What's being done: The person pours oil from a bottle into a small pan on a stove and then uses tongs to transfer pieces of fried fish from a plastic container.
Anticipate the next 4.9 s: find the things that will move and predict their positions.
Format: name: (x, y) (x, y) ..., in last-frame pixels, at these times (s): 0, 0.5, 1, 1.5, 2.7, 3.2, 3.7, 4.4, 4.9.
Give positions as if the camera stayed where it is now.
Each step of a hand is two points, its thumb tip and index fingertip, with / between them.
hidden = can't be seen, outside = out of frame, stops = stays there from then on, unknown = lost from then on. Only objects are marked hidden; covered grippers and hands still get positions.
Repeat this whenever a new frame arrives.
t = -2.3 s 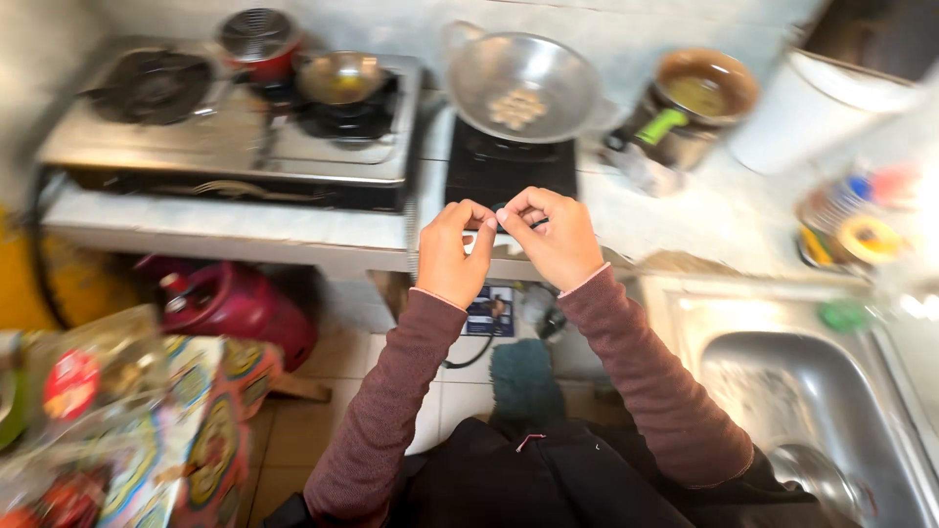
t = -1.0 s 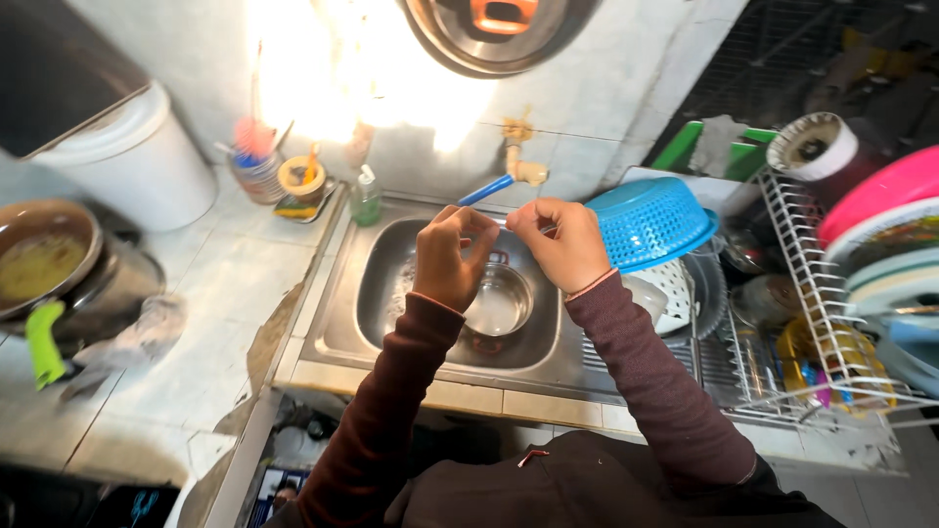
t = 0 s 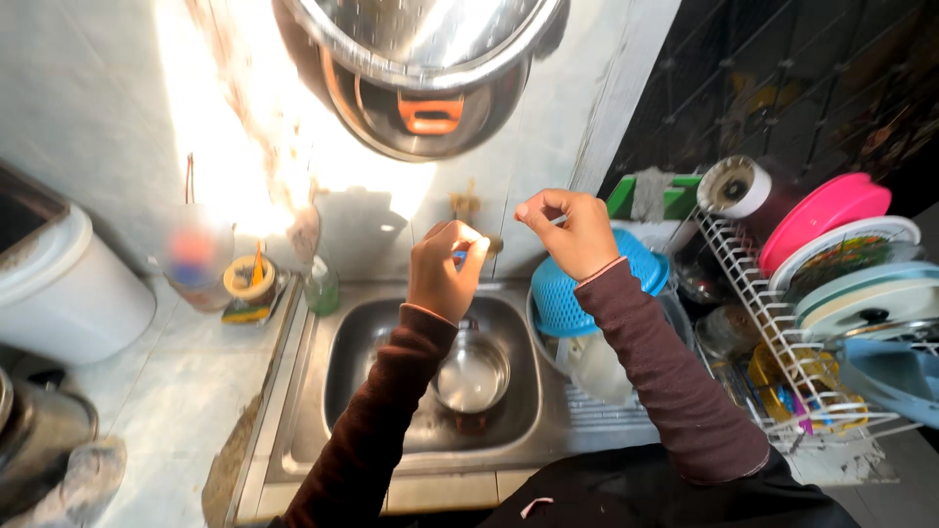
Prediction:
metal tongs: hidden outside outside outside (465, 300) (372, 447) outside outside outside
left hand: (484, 241)/(475, 245) (538, 129)/(535, 111) (533, 129)/(540, 97) (516, 134)/(523, 112) (417, 275)/(427, 297) (343, 377)/(367, 376) (246, 497)/(278, 480) outside outside
right hand: (524, 210)/(522, 213) (562, 79)/(562, 90) (548, 21)/outside (557, 10)/(571, 14) (455, 298)/(456, 283) (390, 409)/(381, 395) (333, 514)/outside outside outside

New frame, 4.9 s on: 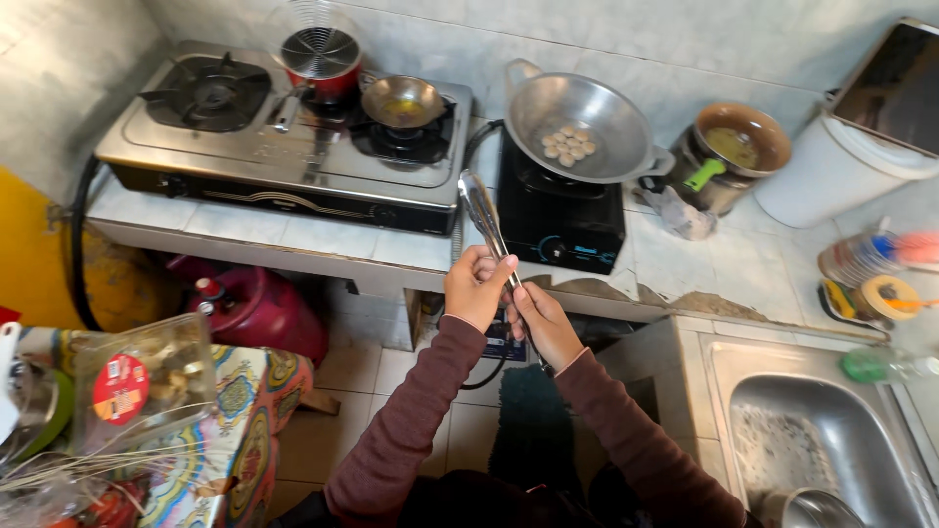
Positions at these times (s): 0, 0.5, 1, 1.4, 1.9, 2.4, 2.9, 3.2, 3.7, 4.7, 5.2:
metal tongs: (500, 257) (317, 230) (212, 238) (235, 170) (245, 126) (256, 106) (210, 110) (175, 121) (172, 114) (181, 120) (130, 166)
red saucepan: (323, 66) (323, 66) (323, 66) (323, 66) (318, 61) (322, 60) (227, 31) (193, 45) (182, 49) (192, 53) (192, 53)
round wire strainer: (315, 40) (315, 40) (315, 40) (315, 40) (315, 40) (310, 26) outside (171, 13) (162, 21) (176, 27) (176, 27)
left hand: (513, 259)/(505, 259) (337, 242)/(335, 245) (220, 233)/(227, 233) (241, 163)/(247, 166) (248, 117)/(259, 130) (257, 96)/(267, 106) (213, 100)/(224, 110) (178, 111)/(189, 120) (174, 104)/(187, 116) (182, 108)/(195, 117) (142, 165)/(143, 165)
right hand: (521, 289)/(508, 304) (350, 258)/(339, 267) (302, 175)/(292, 198) (312, 87)/(320, 115) (293, 91)/(285, 104) (295, 85)/(290, 92) (218, 59)/(216, 69) (191, 70)/(190, 79) (186, 67)/(191, 88) (202, 33)/(219, 40) (128, 153)/(125, 154)

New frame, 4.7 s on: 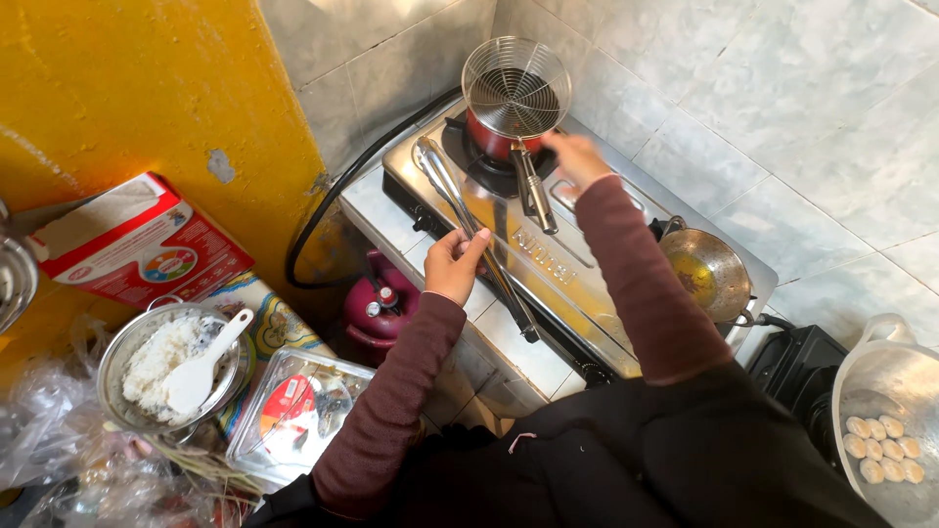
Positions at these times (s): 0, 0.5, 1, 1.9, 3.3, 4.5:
metal tongs: (474, 238) (401, 278) (279, 405) (261, 381) (352, 338) (369, 358)
clear plastic container of fried fish: (305, 419) (305, 419) (305, 419) (294, 422) (332, 404) (324, 403)
clear plastic lid with red label: (302, 415) (302, 415) (302, 415) (284, 414) (324, 398) (320, 397)
left hand: (484, 233)/(487, 236) (412, 282)/(412, 272) (289, 402)/(291, 394) (243, 451)/(214, 424) (289, 451)/(258, 452) (302, 475)/(277, 502)
right hand: (548, 137)/(556, 143) (410, 276)/(406, 267) (313, 400)/(306, 397) (303, 416)/(310, 407) (359, 386)/(370, 379) (367, 421)/(390, 406)

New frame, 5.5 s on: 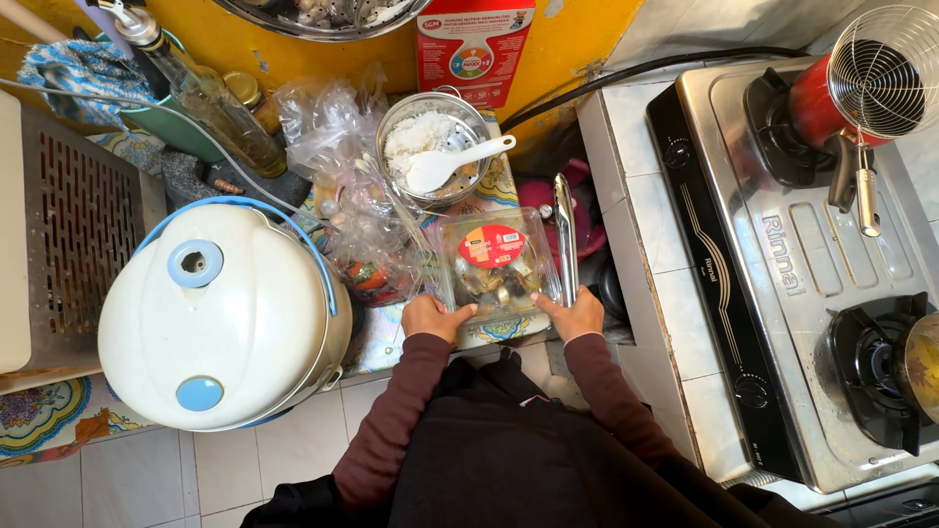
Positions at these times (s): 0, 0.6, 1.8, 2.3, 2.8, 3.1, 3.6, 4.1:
metal tongs: (565, 246) (490, 254) (437, 274) (434, 275) (435, 275) (432, 278) (425, 292) (575, 194)
left hand: (474, 308)/(439, 320) (446, 297)/(452, 316) (460, 299)/(460, 278) (463, 300)/(465, 284) (466, 299)/(471, 293) (469, 310)/(473, 305) (471, 314)/(470, 309) (467, 314)/(451, 312)
right hand: (534, 298)/(561, 300) (496, 313)/(515, 284) (465, 319)/(486, 295) (470, 324)/(485, 290) (476, 320)/(484, 285) (468, 322)/(481, 283) (470, 323)/(484, 285) (539, 248)/(548, 243)

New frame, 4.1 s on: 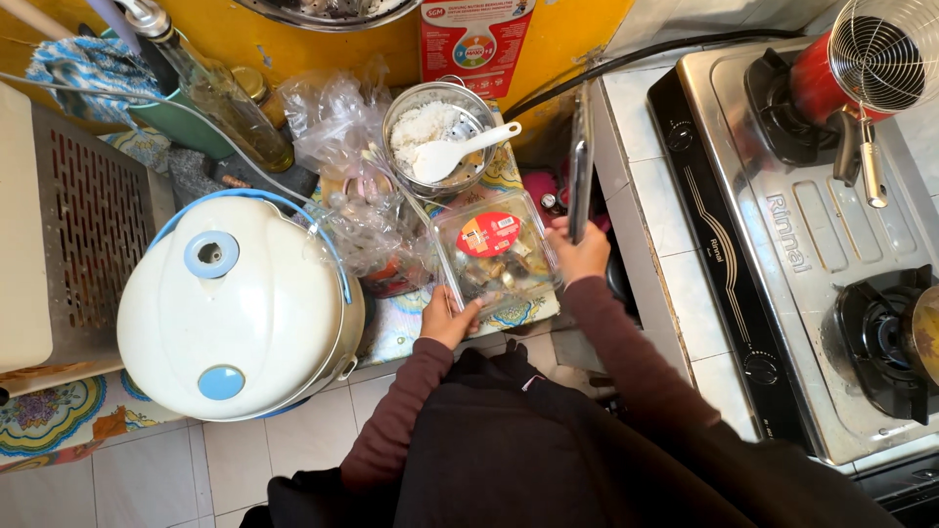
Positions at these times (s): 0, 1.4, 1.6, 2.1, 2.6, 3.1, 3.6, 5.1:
metal tongs: (580, 179) (472, 311) (461, 304) (449, 303) (438, 304) (438, 311) (444, 303) (741, 280)
clear plastic container of fried fish: (496, 255) (504, 244) (506, 241) (495, 245) (494, 250) (498, 254) (501, 255) (519, 272)
clear plastic lid with red label: (494, 246) (508, 235) (509, 232) (498, 238) (496, 243) (501, 247) (504, 249) (642, 262)
left hand: (474, 303)/(457, 302) (520, 299)/(448, 273) (503, 287)/(447, 261) (494, 295)/(439, 258) (492, 302)/(443, 261) (490, 306)/(448, 265) (471, 304)/(450, 272) (467, 292)/(457, 307)
right hand: (545, 233)/(554, 229) (521, 328)/(522, 287) (513, 325)/(518, 285) (497, 325)/(500, 291) (486, 327)/(498, 304) (486, 330)/(493, 294) (490, 329)/(496, 281) (680, 286)/(680, 290)

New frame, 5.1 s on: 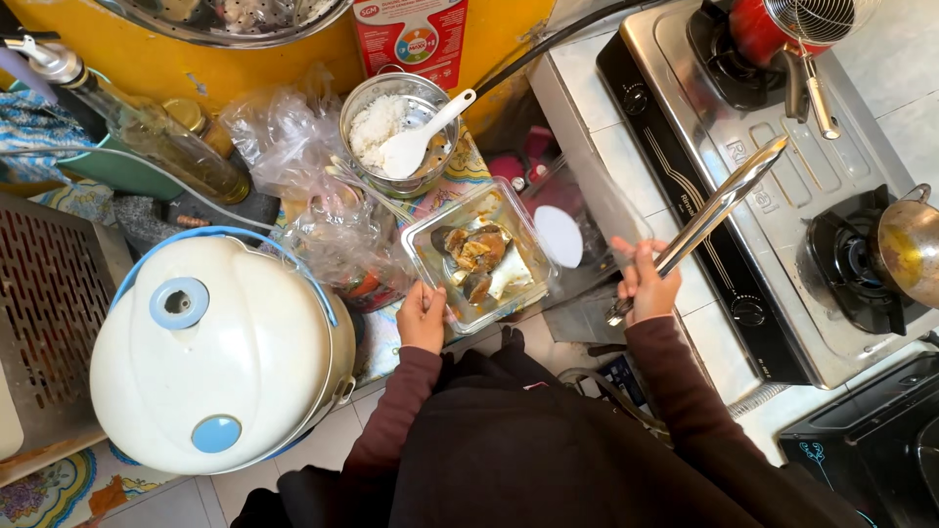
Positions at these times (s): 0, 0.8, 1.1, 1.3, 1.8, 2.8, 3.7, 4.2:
metal tongs: (701, 227) (602, 253) (596, 243) (557, 229) (538, 251) (528, 257) (509, 263) (509, 265)
clear plastic container of fried fish: (478, 260) (497, 250) (500, 258) stops
clear plastic lid with red label: (581, 227) (543, 234) stops
left hand: (441, 290)/(435, 307) (460, 275)/(452, 288) (478, 279)/(457, 263) (568, 285)/(580, 262) outside/(733, 520) outside (528, 281)/(519, 270) (522, 275)/(522, 270)
right hand: (645, 245)/(646, 248) (567, 274)/(565, 281) (568, 263)/(564, 277) (549, 263)/(539, 278) (540, 280)/(526, 301) (538, 291)/(524, 313) (528, 298)/(515, 311) (546, 296)/(541, 299)

